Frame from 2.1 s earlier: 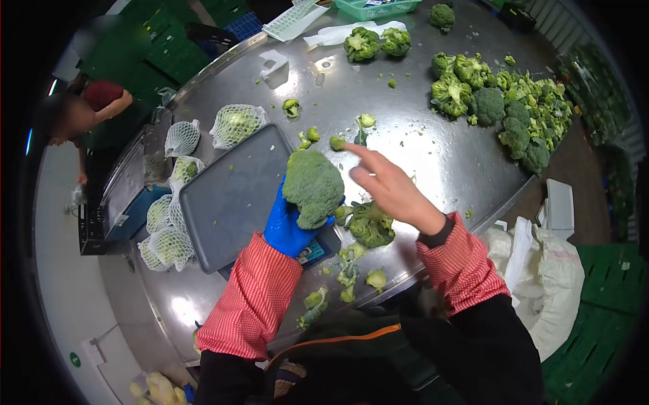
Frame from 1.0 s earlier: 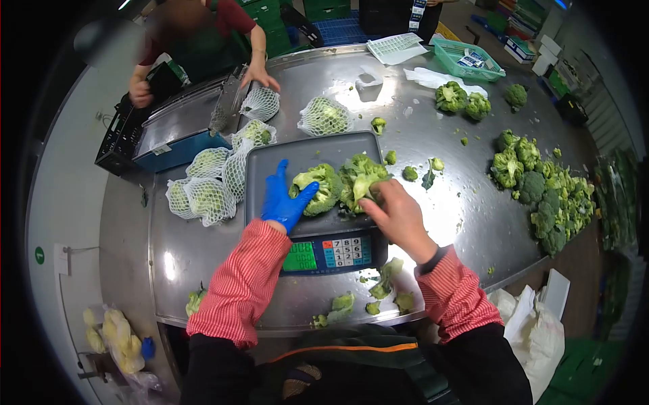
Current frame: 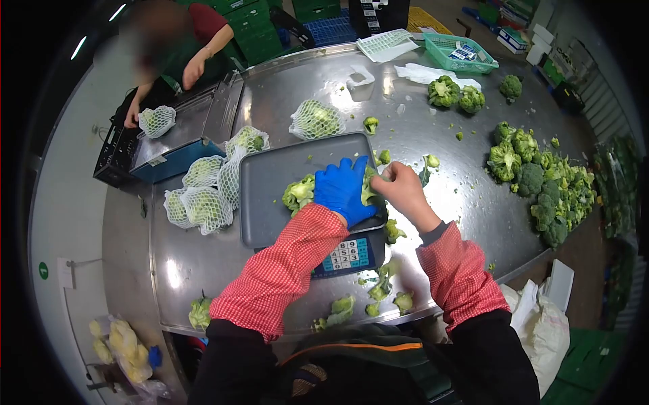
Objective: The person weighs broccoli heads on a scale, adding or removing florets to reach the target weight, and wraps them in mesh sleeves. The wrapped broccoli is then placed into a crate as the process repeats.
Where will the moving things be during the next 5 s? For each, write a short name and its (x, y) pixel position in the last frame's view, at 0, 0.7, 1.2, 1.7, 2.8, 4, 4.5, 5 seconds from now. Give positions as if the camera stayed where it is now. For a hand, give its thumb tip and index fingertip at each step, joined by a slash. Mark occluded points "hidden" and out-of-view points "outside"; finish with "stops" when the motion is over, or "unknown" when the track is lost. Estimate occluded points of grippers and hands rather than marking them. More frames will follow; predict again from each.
broccoli head: (369, 186) (367, 188) (357, 192) stops
white foam mesh sleeve: hidden hidden hidden hidden (435, 196) (422, 256) (344, 299) (328, 310)
bunch of white foam sleeves: (434, 75) (434, 75) (434, 75) (437, 76) (437, 273) (444, 304) stops
small broccoli floret: (380, 178) (414, 199) hidden hidden hidden hidden hidden hidden
left hand: (373, 207)/(361, 159) (374, 205)/(362, 156) (349, 194)/(334, 160) (319, 153)/(312, 136) (441, 250)/(427, 232) (414, 237)/(427, 238) (366, 249)/(382, 245) (336, 252)/(353, 251)
right hand: (375, 181)/(388, 181) (409, 203)/(423, 194) (428, 106)/(434, 91) (422, 71)/(424, 69) (446, 207)/(440, 194) (451, 215)/(450, 198) (387, 238)/(392, 236) (361, 263)/(370, 264)

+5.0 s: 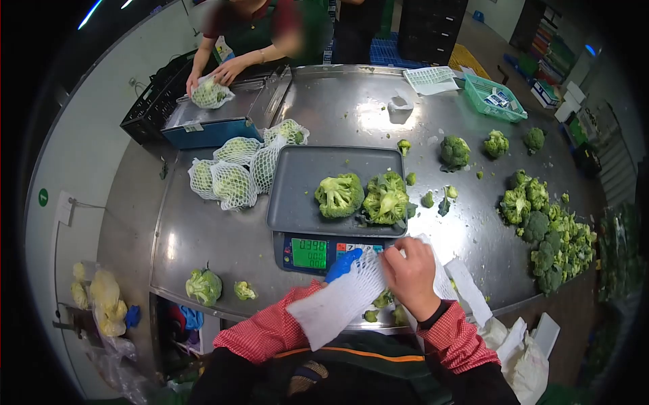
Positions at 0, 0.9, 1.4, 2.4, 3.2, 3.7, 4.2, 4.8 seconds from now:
broccoli head: (339, 195) (339, 195) (339, 195) (328, 270) (330, 177) (230, 146) (240, 149) (240, 149)
broccoli head: (386, 198) (386, 198) (386, 198) (376, 268) (365, 182) (255, 139) stops
white foam mesh sleeve: (340, 300) (371, 194) (361, 196) (356, 261) (347, 183) (244, 145) (205, 96) (205, 96)
left hand: (357, 250)/(373, 252) (332, 176)/(313, 164) (316, 175)/(322, 192) (332, 228)/(360, 239) (294, 172)/(296, 182) (224, 146)/(210, 139) (246, 183)/(233, 167) (310, 175)/(287, 177)
right hand: (383, 260)/(391, 261) (416, 184)/(419, 191) (405, 174)/(402, 192) (399, 236)/(383, 242) (396, 180)/(394, 194) (257, 135)/(271, 124) (434, 142)/(446, 124) (457, 175)/(464, 155)

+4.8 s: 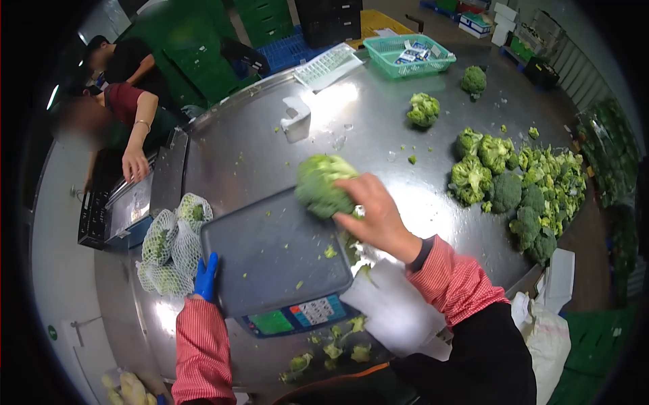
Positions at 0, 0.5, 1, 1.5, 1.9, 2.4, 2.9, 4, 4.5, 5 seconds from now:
broccoli head: (327, 185) (315, 240) (315, 240) (315, 240) (315, 240) (315, 240) (315, 240) (330, 301) (293, 294) (205, 267)
white foam mesh sleeve: hidden hidden (375, 262) (431, 288) (399, 308) (286, 346) (310, 354) (334, 277) (294, 281) (205, 266)
left hand: (213, 257)/(204, 258) (206, 253)/(190, 239) (341, 307)/(342, 282) (372, 305)/(366, 277) (376, 303)/(373, 281) (322, 317)/(345, 313) (316, 317)/(331, 312) (268, 276)/(298, 272) (254, 340)/(220, 298) (141, 262)/(142, 254)
right hand: (343, 216)/(341, 186) (392, 260)/(410, 238) (392, 301)/(399, 289) (426, 266)/(421, 244) (386, 303)/(390, 276) (338, 362)/(340, 362) (313, 360)/(322, 357) (347, 260)/(325, 265) (287, 296)/(276, 297) (222, 320)/(232, 312)

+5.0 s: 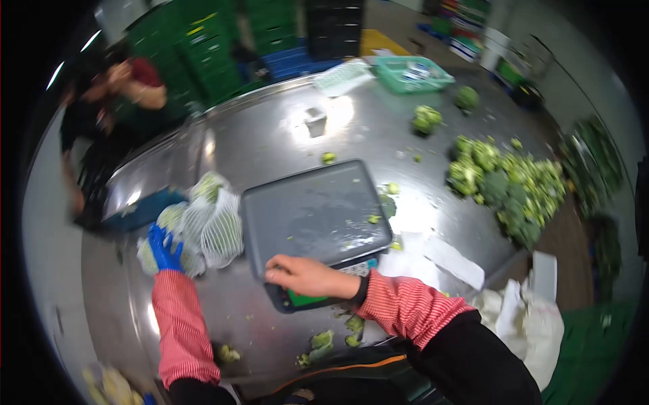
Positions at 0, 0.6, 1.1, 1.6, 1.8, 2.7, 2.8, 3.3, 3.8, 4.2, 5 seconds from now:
broccoli head: (464, 175) (466, 172) (429, 175) (353, 217) (353, 217) (353, 217) (353, 217) (353, 217) (359, 297) (349, 343) (209, 289)
white foam mesh sleeve: (454, 261) (454, 261) (454, 261) (454, 261) (447, 261) (356, 327) (355, 318) (360, 206) (362, 281) (346, 323) (212, 292)
left hand: (156, 231)/(155, 226) (227, 224)/(219, 215) (260, 234)/(261, 225) (362, 282)/(366, 275) (392, 289)/(395, 280) (358, 267)/(372, 264) (356, 262)/(368, 257) (324, 183)/(310, 189) (313, 264)/(338, 259) (304, 309)/(329, 300) (196, 298)/(208, 283)
right hand: (269, 276)/(272, 273) (464, 176)/(473, 166) (446, 182)/(450, 169) (440, 229)/(440, 216) (454, 249)/(455, 245) (383, 283)/(384, 277) (374, 291)/(369, 290) (397, 196)/(393, 204) (404, 235)/(387, 245) (374, 267)/(346, 284) (281, 301)/(284, 306)

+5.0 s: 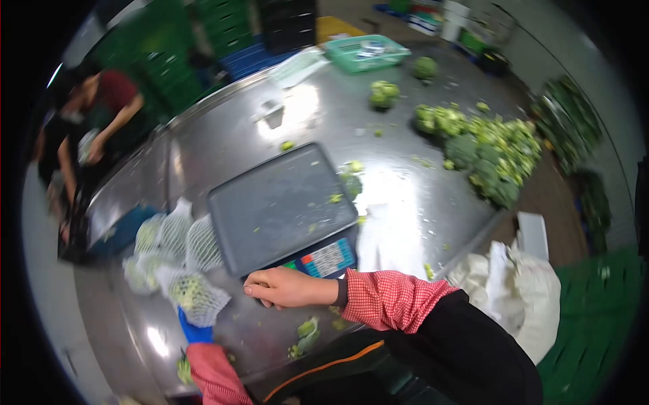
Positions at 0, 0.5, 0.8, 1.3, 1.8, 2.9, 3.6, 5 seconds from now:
broccoli head: (461, 152) (463, 147) (453, 150) (326, 192) (318, 204) stops
white foam mesh sleeve: hidden hidden hidden hidden (396, 261) (367, 272) (312, 308) (314, 316)
left hand: (180, 305)/(189, 289) (210, 272)/(196, 264) (299, 252)/(302, 246) (350, 269)/(353, 263) (350, 281)/(346, 268) (352, 241)/(353, 238) (313, 294)/(313, 289) (315, 304)/(316, 296)
right hand: (248, 290)/(254, 296) (466, 155)/(461, 139) (458, 153)/(459, 137) (353, 173)/(348, 175) (387, 234)/(397, 221) (381, 262)/(382, 245) (363, 187)/(366, 182) (355, 180)/(347, 170)

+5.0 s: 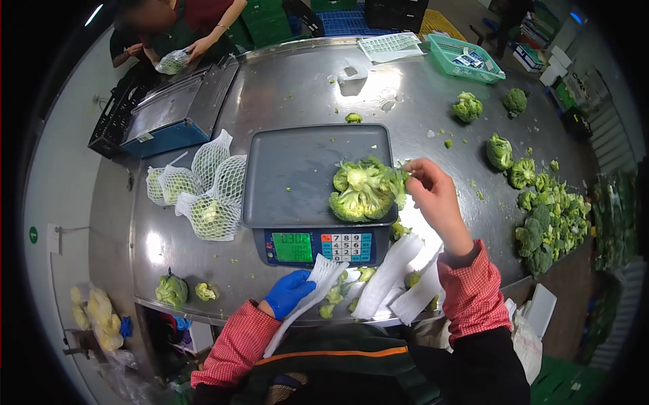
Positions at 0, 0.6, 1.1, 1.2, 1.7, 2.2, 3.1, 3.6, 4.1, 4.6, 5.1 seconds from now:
broccoli head: (362, 190) (362, 190) (362, 190) (358, 192) (362, 192) (362, 192) (362, 192) (362, 192) (362, 192) (362, 192) (352, 270)
white foam mesh sleeve: (307, 297) (309, 293) (311, 292) (311, 292) (311, 287) (319, 305) (314, 279) (316, 290) (316, 292) (369, 178) (347, 258)
small broccoli floret: (402, 177) (393, 187) (391, 179) (388, 177) (394, 182) (394, 182) (394, 182) (394, 182) (394, 182) hidden hidden
left hand: (314, 286)/(318, 278) (314, 280)/(319, 271) (315, 280)/(319, 270) (316, 279)/(320, 270) (313, 274)/(318, 263) (325, 264)/(348, 258) (302, 246)/(325, 230) (317, 247)/(342, 242) (309, 244)/(335, 233) (332, 168)/(322, 176) (305, 217)/(327, 216)
right hand: (409, 185)/(406, 170) (381, 204)/(395, 201) (383, 192)/(394, 190) (375, 194)/(389, 194) (400, 195)/(414, 165) (346, 263)/(361, 256) (318, 303)/(329, 299) (336, 255)/(351, 247) (332, 310)/(325, 292) (414, 160)/(409, 175) (390, 231)/(371, 235)

